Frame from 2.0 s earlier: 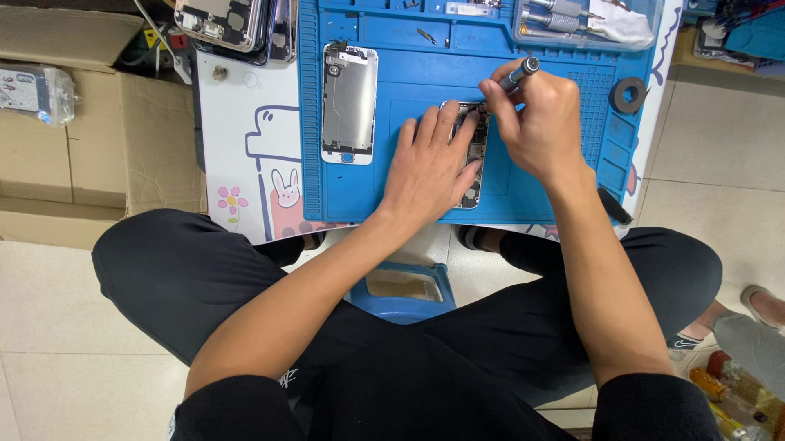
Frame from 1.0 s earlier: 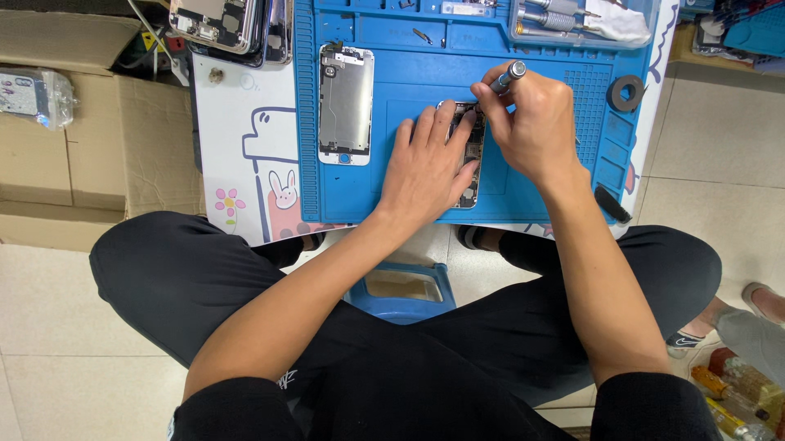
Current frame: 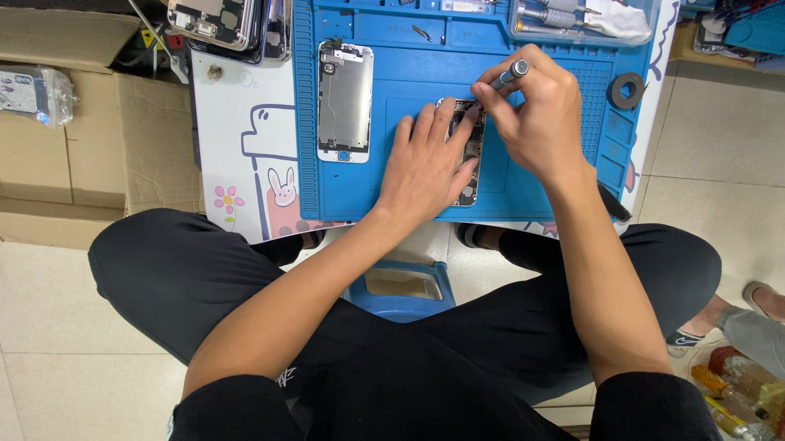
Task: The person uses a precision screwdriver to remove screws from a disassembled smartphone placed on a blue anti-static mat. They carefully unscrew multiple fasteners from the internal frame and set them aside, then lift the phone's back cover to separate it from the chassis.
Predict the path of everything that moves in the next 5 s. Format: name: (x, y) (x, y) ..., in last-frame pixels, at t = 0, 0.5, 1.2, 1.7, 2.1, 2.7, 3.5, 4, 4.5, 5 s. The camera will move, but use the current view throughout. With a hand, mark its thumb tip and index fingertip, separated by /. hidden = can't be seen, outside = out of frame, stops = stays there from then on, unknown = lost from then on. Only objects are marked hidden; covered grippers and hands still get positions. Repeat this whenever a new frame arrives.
blue precision screwdriver: (504, 81) (505, 80) (501, 81) (511, 84) (511, 84) (512, 85) (507, 89) (552, 81) (546, 91) (549, 98)
left hand: (476, 159)/(471, 111) (477, 158)/(474, 109) (474, 159)/(474, 108) (475, 161)/(479, 106) (475, 161)/(478, 105) (476, 161)/(478, 104) (476, 160)/(478, 106) (474, 128)/(469, 105) (479, 116)/(477, 105) (477, 116)/(475, 112)
right hand: (477, 80)/(482, 87) (501, 70)/(503, 67) (491, 68)/(491, 55) (488, 80)/(495, 63) (490, 85)/(496, 69) (494, 85)/(499, 70) (489, 85)/(498, 72) (536, 60)/(548, 70) (524, 73)/(539, 80) (512, 107)/(517, 93)

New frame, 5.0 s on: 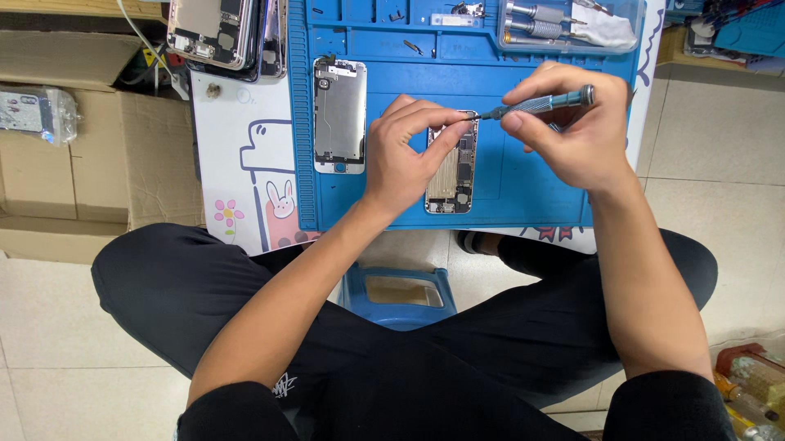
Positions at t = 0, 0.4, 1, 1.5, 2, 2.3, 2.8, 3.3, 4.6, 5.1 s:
blue precision screwdriver: (537, 105) (545, 97) (542, 101) (540, 102) (538, 104) (539, 104) (554, 90) (502, 87) (491, 93) (493, 93)
left hand: (469, 125)/(467, 120) (469, 127)/(467, 121) (472, 130)/(467, 122) (470, 130)/(466, 121) (469, 130)/(465, 121) (471, 130)/(467, 121) (471, 139)/(449, 96) (475, 168)/(450, 113) (476, 175)/(452, 104) (477, 182)/(455, 118)
right hand: (502, 116)/(507, 101) (515, 95)/(517, 99) (504, 102)/(507, 104) (502, 103)/(505, 106) (500, 104)/(503, 107) (500, 105)/(504, 107) (516, 87)/(520, 90) (476, 90)/(484, 99) (467, 98)/(478, 98) (466, 97)/(479, 96)

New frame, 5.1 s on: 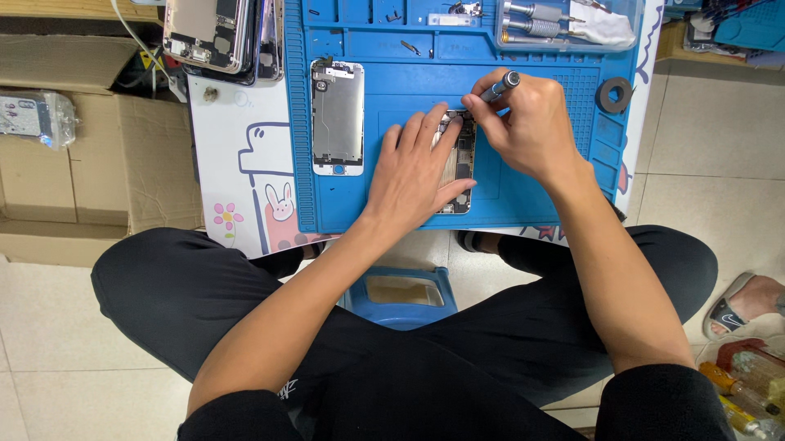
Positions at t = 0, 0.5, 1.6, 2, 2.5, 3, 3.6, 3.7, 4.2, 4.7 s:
blue precision screwdriver: (492, 93) (535, 71) (543, 107) (522, 106) (513, 103) (457, 134) (523, 101) (515, 106) (507, 110) (510, 134)
left hand: (477, 183)/(454, 118) (469, 168)/(451, 118) (458, 115)/(454, 117) (415, 106)/(415, 103) (400, 104)/(409, 92) (406, 109)/(412, 95) (448, 107)/(452, 95) (465, 121)/(468, 103) (466, 118)/(469, 111) (464, 117)/(478, 123)
right hand: (466, 97)/(478, 96) (502, 72)/(507, 77) (518, 98)/(512, 102) (493, 101)/(490, 103) (507, 103)/(489, 89) (455, 123)/(448, 116) (483, 99)/(485, 108) (474, 105)/(475, 112) (476, 108)/(477, 125) (493, 125)/(474, 114)

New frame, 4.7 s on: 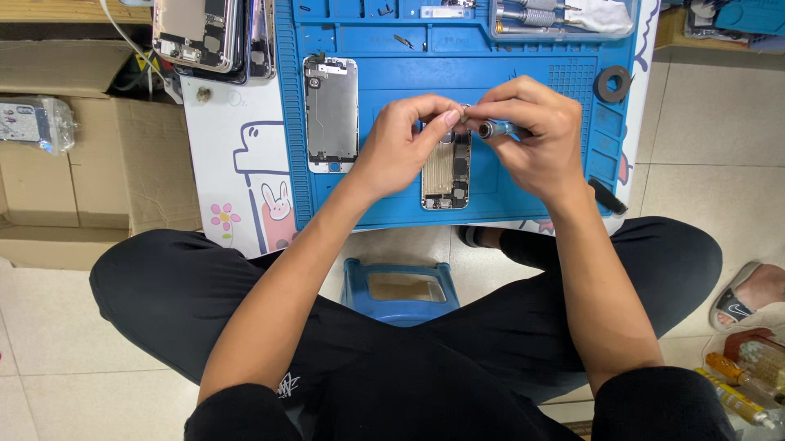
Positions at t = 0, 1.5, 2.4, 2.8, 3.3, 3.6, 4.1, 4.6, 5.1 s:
blue precision screwdriver: (504, 129) (512, 129) (505, 135) (521, 132) (513, 133) (509, 136) (508, 136) (506, 132) (510, 123)
left hand: (456, 113)/(472, 119) (459, 119)/(472, 125) (461, 117)/(474, 118) (466, 121)/(475, 116) (465, 120)/(476, 113) (462, 120)/(475, 113) (469, 122)/(480, 113) (460, 122)/(477, 117) (441, 111)/(443, 102)
right hand: (486, 120)/(467, 109) (470, 119)/(472, 115) (471, 113)/(469, 119) (471, 119)/(474, 118) (468, 118)/(470, 120) (470, 118)/(470, 121) (470, 118)/(472, 120) (481, 119)/(475, 115) (481, 111)/(479, 103)

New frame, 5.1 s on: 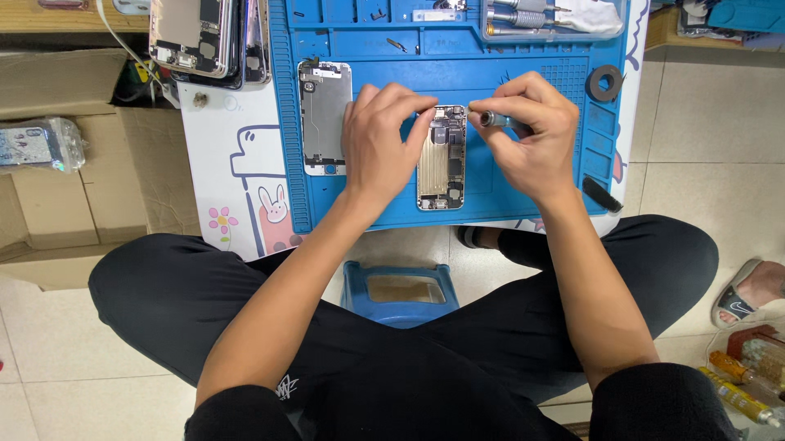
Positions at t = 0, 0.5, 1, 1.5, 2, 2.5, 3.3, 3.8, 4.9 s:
blue precision screwdriver: (502, 121) (483, 117) (472, 121) (487, 110) (487, 100) (485, 109) (485, 101) (485, 103) (543, 63)
left hand: (434, 111)/(435, 102) (441, 138)/(440, 119) (438, 131)/(446, 113) (434, 132)/(448, 110) (430, 130)/(449, 109) (429, 129)/(448, 110) (429, 133)/(449, 111) (414, 101)/(417, 93) (399, 95)/(395, 98)
right hand: (473, 110)/(471, 102) (466, 112)/(461, 104) (474, 119)/(459, 104) (471, 108)/(468, 103) (466, 101)/(468, 103) (462, 110)/(471, 102) (463, 102)/(467, 105) (465, 104)/(469, 102) (522, 59)/(509, 59)

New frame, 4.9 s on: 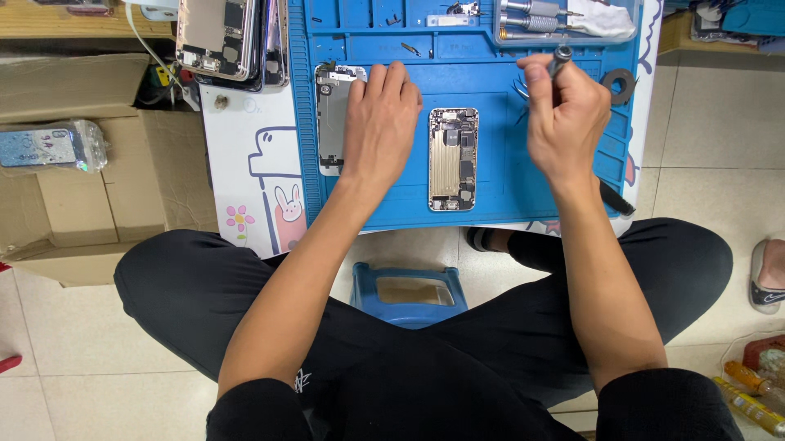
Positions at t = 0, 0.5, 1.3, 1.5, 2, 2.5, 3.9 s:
blue precision screwdriver: (556, 67) (496, 92) (525, 81) (530, 89) (528, 96) (528, 102) (538, 103)
left hand: (413, 98)/(409, 101) (408, 98)/(408, 96) (442, 103)/(446, 88) (475, 116)/(477, 90) (470, 112)/(471, 103) (471, 112)/(472, 108) (476, 115)/(479, 110)
right hand: (535, 63)/(522, 63) (480, 90)/(481, 81) (545, 65)/(511, 77) (518, 84)/(518, 82) (512, 94)/(510, 89) (513, 100)/(512, 94) (515, 102)/(516, 98)

